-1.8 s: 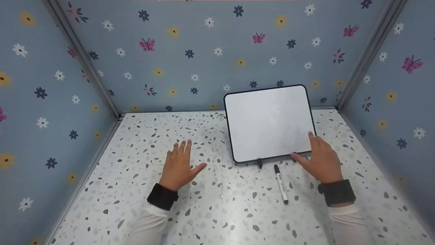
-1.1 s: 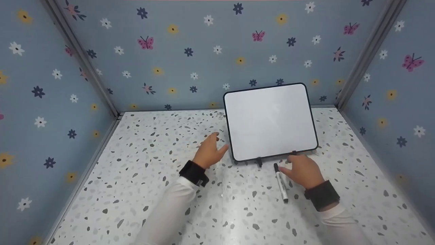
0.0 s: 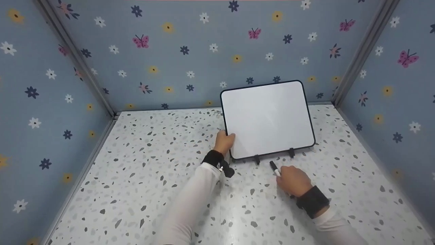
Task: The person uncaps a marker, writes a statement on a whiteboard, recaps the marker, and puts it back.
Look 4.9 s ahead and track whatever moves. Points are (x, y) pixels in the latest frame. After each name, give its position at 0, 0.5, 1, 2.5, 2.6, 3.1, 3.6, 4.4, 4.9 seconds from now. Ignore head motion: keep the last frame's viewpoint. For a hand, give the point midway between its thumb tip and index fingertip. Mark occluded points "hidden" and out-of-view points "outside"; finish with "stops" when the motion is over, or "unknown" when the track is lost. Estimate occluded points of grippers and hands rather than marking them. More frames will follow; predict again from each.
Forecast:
black-framed whiteboard: (267, 120) (267, 120) (265, 123) (243, 143) stops
white marker pen: (279, 176) (286, 172) (293, 165) (269, 182) (267, 182) (257, 183) (255, 181) (247, 181) (243, 183)
black marker cap: (273, 165) (278, 163) (284, 156) (256, 172) (254, 172) (244, 174) (241, 173) (238, 180) (238, 184)
left hand: (227, 130) (228, 131) (223, 132) (197, 150) (196, 151) (196, 153) (193, 149) (229, 178) (229, 186)
right hand: (275, 176) (281, 173) (288, 166) (261, 181) (260, 181) (251, 182) (248, 180) (244, 179) (240, 182)

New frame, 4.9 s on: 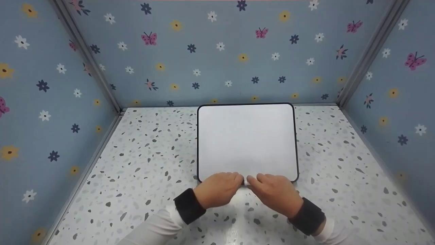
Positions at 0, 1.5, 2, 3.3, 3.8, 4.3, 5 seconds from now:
white marker pen: (247, 180) (270, 179) (269, 181) (267, 176) (266, 177) (258, 183) (257, 181)
black marker cap: (242, 180) (189, 152) (178, 157) (181, 165) hidden hidden (177, 166)
left hand: (233, 183) (184, 152) (173, 156) (176, 167) (180, 157) (196, 153) (205, 157)
right hand: (245, 179) (266, 179) (266, 180) (258, 180) (256, 179) (253, 177) (239, 175)

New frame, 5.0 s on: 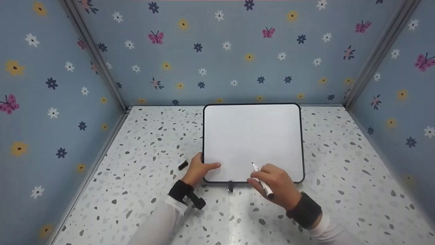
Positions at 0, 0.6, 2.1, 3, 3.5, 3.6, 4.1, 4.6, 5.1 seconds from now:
white marker pen: (263, 181) (251, 162) (224, 136) (224, 136) (223, 143) (223, 144) (223, 148) (225, 142) (226, 142)
right hand: (245, 175) (237, 155) (213, 131) (212, 132) (212, 139) (212, 140) (212, 144) (213, 137) (214, 137)

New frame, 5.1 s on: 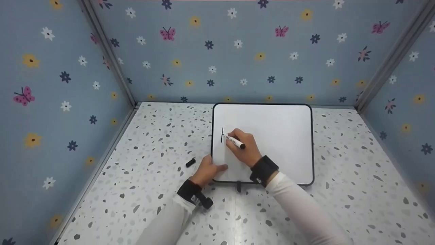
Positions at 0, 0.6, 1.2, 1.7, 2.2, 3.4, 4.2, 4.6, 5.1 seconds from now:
white marker pen: (235, 142) (240, 141) (240, 136) (240, 136) (239, 139) (241, 147) (243, 144) (248, 143) (246, 140)
right hand: (223, 136) (228, 135) (229, 130) (229, 130) (228, 135) (229, 142) (232, 138) (236, 138) (235, 135)

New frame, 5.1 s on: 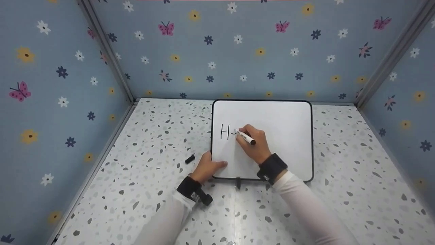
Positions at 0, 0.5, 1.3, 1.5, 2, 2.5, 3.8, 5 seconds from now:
white marker pen: (246, 137) (242, 140) (248, 145) (249, 145) (254, 137) (252, 132) (252, 143) (259, 136)
right hand: (235, 132) (231, 135) (237, 140) (238, 140) (242, 131) (241, 126) (241, 138) (247, 130)

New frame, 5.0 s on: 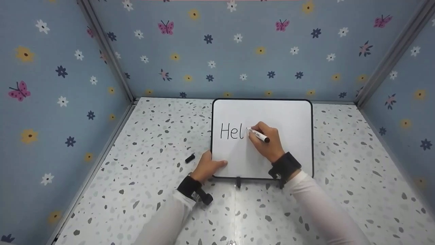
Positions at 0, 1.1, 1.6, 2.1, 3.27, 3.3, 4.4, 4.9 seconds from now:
white marker pen: (259, 135) (257, 135) (258, 140) (259, 143) (265, 138) (266, 138) (265, 143) (269, 143)
right hand: (247, 129) (246, 130) (247, 135) (248, 139) (254, 133) (254, 132) (254, 138) (258, 138)

